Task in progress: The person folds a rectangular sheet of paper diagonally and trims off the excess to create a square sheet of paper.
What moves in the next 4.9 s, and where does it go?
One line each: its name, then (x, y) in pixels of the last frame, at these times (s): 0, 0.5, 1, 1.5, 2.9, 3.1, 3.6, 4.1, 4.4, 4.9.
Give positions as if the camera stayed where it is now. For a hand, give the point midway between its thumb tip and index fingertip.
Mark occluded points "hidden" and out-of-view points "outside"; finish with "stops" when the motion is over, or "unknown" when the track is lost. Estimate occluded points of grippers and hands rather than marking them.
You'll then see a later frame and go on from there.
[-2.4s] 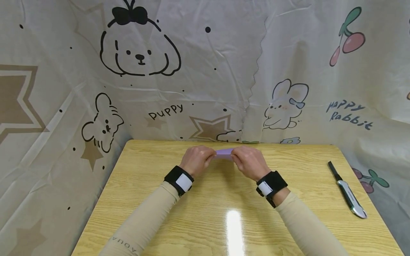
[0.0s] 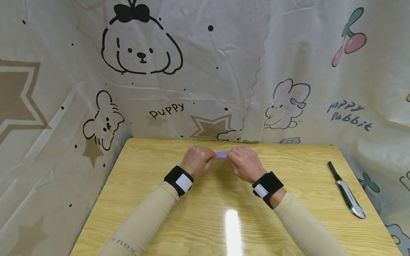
folded purple paper: (221, 155) (221, 155) (220, 157) (220, 156) (219, 154) (219, 154) (221, 154) (225, 155) (190, 156) (223, 154)
left hand: (211, 157) (210, 157) (207, 159) (204, 158) (198, 152) (198, 153) (211, 156) (217, 156) stops
right hand: (225, 158) (228, 158) (229, 159) (230, 158) (234, 157) (234, 157) (229, 158) (225, 158) stops

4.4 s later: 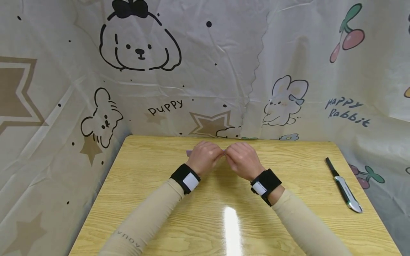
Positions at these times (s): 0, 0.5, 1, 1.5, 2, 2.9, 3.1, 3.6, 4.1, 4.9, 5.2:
folded purple paper: (189, 153) (222, 151) (221, 152) (218, 152) (217, 152) (215, 151) (216, 151) (220, 152) (222, 153) stops
left hand: (219, 153) (218, 154) (213, 155) (211, 155) (209, 156) (207, 155) (207, 155) (212, 155) (214, 155) (212, 157) (211, 158)
right hand: (221, 153) (222, 155) (227, 156) (228, 157) (232, 157) (240, 153) (239, 153) (223, 156) stops

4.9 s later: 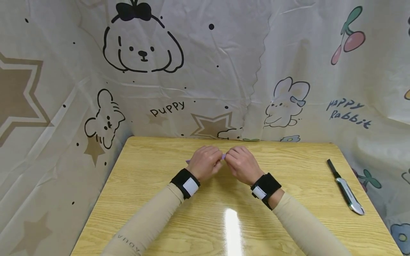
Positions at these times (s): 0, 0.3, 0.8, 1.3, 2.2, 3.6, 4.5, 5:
left hand: (214, 159) (213, 159) (210, 158) (207, 157) (206, 157) (207, 157) (199, 160) (194, 159)
right hand: (222, 158) (223, 158) (223, 157) (225, 156) (224, 157) (229, 156) (232, 159) (233, 159)

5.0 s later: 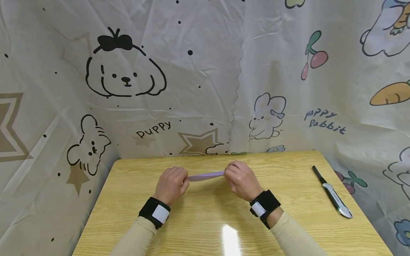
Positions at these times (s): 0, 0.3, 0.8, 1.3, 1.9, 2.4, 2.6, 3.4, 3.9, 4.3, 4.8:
folded purple paper: (209, 176) (212, 172) (213, 166) (223, 162) (226, 175) (226, 186) stops
left hand: (183, 176) (179, 176) (188, 176) (199, 179) (200, 187) (202, 195) (201, 196) (202, 199) (202, 202) stops
right hand: (221, 173) (226, 171) (227, 166) (233, 162) (231, 170) (230, 181) (230, 184) (228, 192) (241, 179) (276, 175) (313, 179)

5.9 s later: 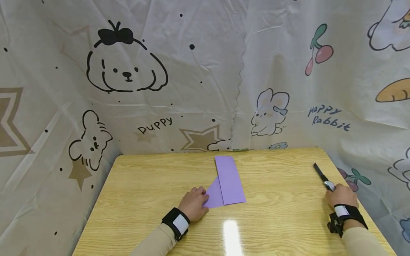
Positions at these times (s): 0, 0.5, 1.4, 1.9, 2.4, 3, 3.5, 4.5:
folded purple paper: (228, 183) (227, 182) (223, 180) (221, 179) stops
utility knife: (332, 188) (309, 181) (273, 179) (258, 185) (251, 195) (250, 207) (257, 200) (263, 196)
right hand: (325, 190) (301, 181) (266, 177) (252, 182) (245, 192) (243, 202) (249, 198) (255, 194)

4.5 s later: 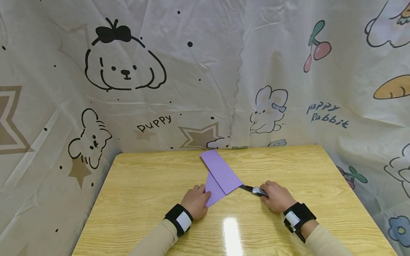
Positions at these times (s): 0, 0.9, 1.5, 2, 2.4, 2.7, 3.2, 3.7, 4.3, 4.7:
utility knife: (260, 192) (261, 192) (259, 190) (260, 189) (257, 188) (259, 188) (254, 187) stops
left hand: (204, 197) (223, 199) stops
right hand: (254, 191) (255, 191) (254, 189) (255, 188) (253, 187) (254, 187) (250, 186) stops

